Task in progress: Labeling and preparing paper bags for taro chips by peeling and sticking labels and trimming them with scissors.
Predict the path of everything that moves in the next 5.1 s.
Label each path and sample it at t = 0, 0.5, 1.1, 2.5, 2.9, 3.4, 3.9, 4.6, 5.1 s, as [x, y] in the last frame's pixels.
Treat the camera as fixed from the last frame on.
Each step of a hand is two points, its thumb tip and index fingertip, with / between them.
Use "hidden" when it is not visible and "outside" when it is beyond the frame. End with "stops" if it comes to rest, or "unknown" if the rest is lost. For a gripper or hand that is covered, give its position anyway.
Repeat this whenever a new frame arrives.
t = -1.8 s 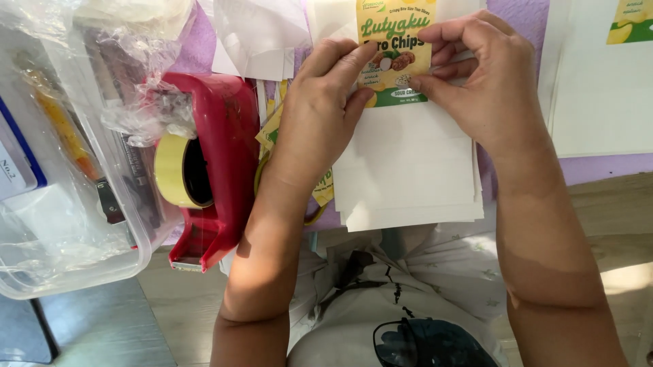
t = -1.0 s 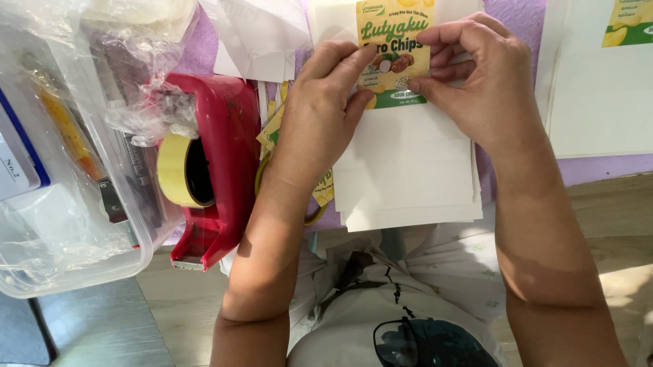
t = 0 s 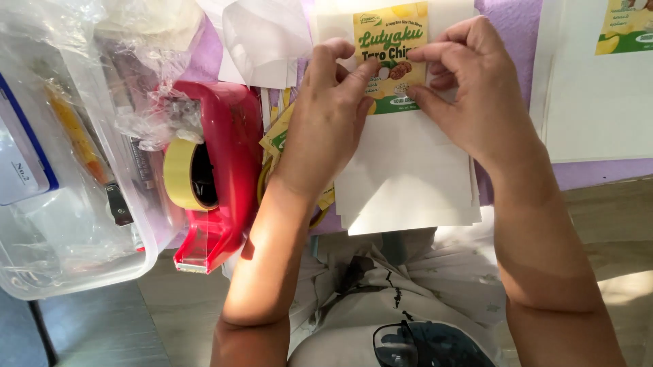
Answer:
yellow taro chips label: [391, 58] [391, 58] [391, 60] [395, 44] [388, 63] [378, 62] [391, 62] [392, 70] [482, 52]
white paper bag: [400, 114] [400, 114] [400, 114] [400, 114] [400, 114] [400, 114] [400, 114] [399, 109] [482, 97]
white label backing paper: hidden hidden hidden hidden [403, 157] [264, 37] [264, 72] stops
left hand: [363, 96]/[373, 62] [361, 97]/[388, 45] [363, 96]/[389, 41] [370, 59]/[372, 57] [392, 179]/[387, 182] [287, 77]/[300, 76] [327, 97]/[360, 45] [303, 67]/[302, 31] [304, 72]/[323, 51]
right hand: [410, 89]/[410, 53] [409, 85]/[388, 36] [402, 59]/[386, 12] outside/[381, 31] [375, 41]/[361, 9] [348, 117]/[345, 20] [409, 83]/outside [422, 79]/outside unknown

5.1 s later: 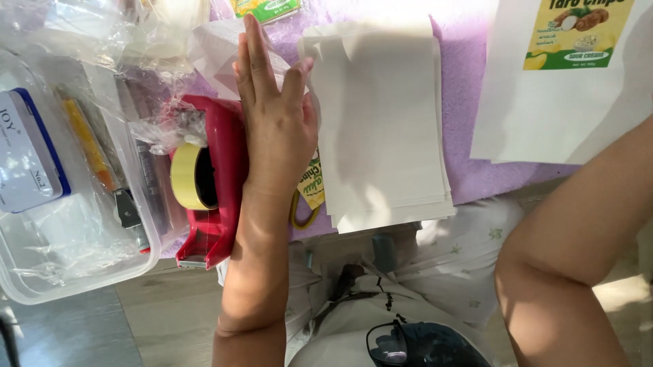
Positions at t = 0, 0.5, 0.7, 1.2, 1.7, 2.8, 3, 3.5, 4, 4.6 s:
yellow taro chips label: [448, 61] [560, 27] stops
white paper bag: [445, 97] [550, 66] stops
yellow taro chips label: [311, 177] [311, 177] [311, 177] [307, 178] [302, 195] [403, 131] [405, 131] [403, 133] [405, 133] [408, 126]
left hand: [296, 90]/[311, 73] [282, 94]/[305, 101] [306, 83]/[305, 82] [258, 74]/[270, 55] [235, 82]/[254, 58] [360, 120]/[364, 124] [362, 120]/[367, 126] [365, 124]/[366, 130] [366, 127]/[364, 133] [357, 122]/[360, 122]

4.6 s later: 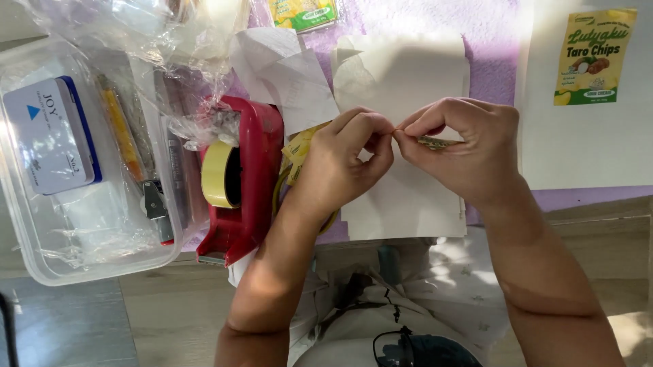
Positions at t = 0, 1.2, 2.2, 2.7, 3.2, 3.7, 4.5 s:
yellow taro chips label: [433, 144] [428, 144] [432, 158] [432, 155] [433, 152] [433, 145] [434, 166]
left hand: [384, 136]/[387, 137] [385, 137]/[391, 139] [391, 153]/[395, 157] [391, 150]/[395, 156] [390, 148]/[395, 149] [383, 144]/[387, 147] [394, 161]/[400, 167]
right hand: [392, 131]/[411, 136] [393, 133]/[416, 134] [402, 153]/[419, 147] [399, 150]/[418, 145] [400, 142]/[417, 143] [393, 139]/[411, 139] [403, 163]/[418, 156]

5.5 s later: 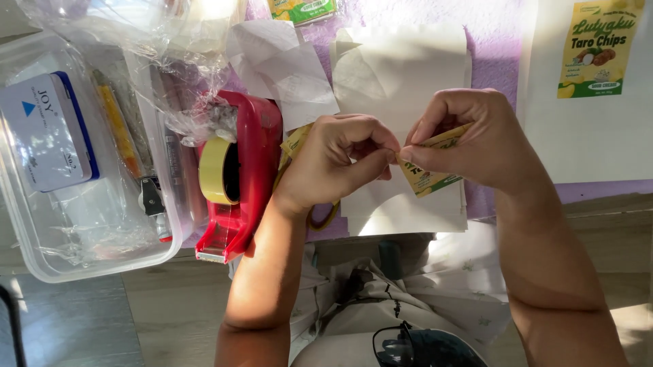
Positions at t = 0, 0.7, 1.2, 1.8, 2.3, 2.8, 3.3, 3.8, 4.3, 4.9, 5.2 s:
yellow taro chips label: [432, 160] [429, 155] [432, 157] [431, 149] [410, 140] [379, 98] [395, 76] [411, 72] [406, 101] [401, 84] [405, 81]
white label backing paper: hidden hidden hidden hidden hidden [372, 90] [368, 66] [373, 68] hidden hidden hidden
left hand: [392, 151]/[399, 158] [387, 147]/[391, 151] [393, 150]/[397, 156] [385, 144]/[386, 149] [382, 143]/[383, 150] [378, 142]/[380, 147] [359, 106]/[358, 109] [382, 112]/[377, 77] [387, 111]/[393, 99] [378, 91]/[360, 82] [374, 108]/[389, 84]
right hand: [403, 154]/[421, 146] [398, 150]/[418, 142] [403, 155]/[424, 144] [396, 141]/[416, 138] [396, 139]/[429, 92] [393, 140]/[405, 119] [403, 109]/[403, 99] [428, 98]/[412, 66] [415, 101]/[422, 86] [416, 87]/[427, 68] [412, 101]/[431, 75]

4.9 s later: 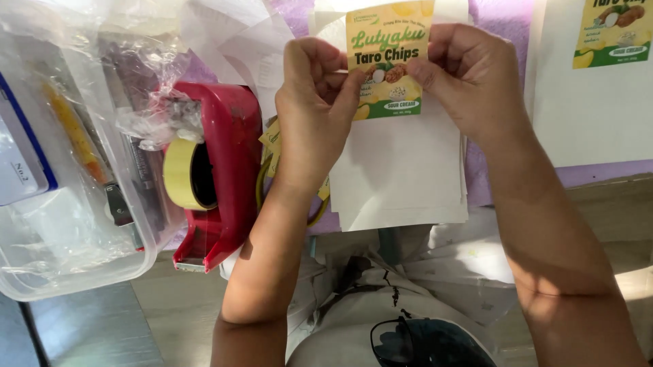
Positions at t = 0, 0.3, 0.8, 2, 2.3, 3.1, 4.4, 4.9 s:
left hand: [362, 73]/[339, 62] [360, 91]/[375, 62] [364, 102]/[374, 64] [365, 103]/[375, 64] [365, 102]/[374, 64] [364, 103]/[382, 52] [357, 89]/[375, 73] [372, 92]/[391, 86]
right hand: [408, 64]/[419, 40] [403, 80]/[424, 49] [397, 92]/[411, 58] [398, 95]/[409, 58] [399, 94]/[410, 59] [393, 86]/[385, 44] [418, 40]/[415, 8] [407, 0]/[383, 27]

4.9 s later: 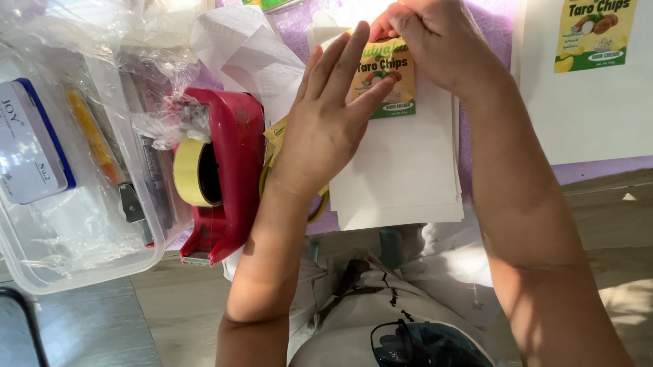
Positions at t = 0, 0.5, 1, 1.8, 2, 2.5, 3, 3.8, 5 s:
yellow taro chips label: [383, 71] [388, 50] [386, 47] [369, 71] [368, 72] [373, 72] [373, 72] [373, 72] [435, 32]
white paper bag: [389, 117] [389, 117] [389, 117] [389, 117] [389, 117] [389, 117] [389, 117] [387, 110] [422, 71]
white label backing paper: hidden hidden hidden [290, 43] [268, 56] [258, 51] [236, 47] [250, 55] [250, 55]
left hand: [367, 94]/[384, 89] [354, 80]/[375, 71] [352, 76]/[363, 81] [291, 92]/[308, 80] [298, 100]/[295, 83] [287, 85]/[297, 90] [296, 94]/[267, 59] [346, 106]/[322, 73] [326, 97]/[315, 65]
right hand: [397, 11]/[377, 36] [401, 15]/[373, 40] [396, 10]/[373, 42] [339, 106]/[343, 24] [339, 110]/[341, 25] [339, 109]/[342, 24] [339, 109]/[342, 25] [408, 67]/outside [514, 30]/[522, 13]

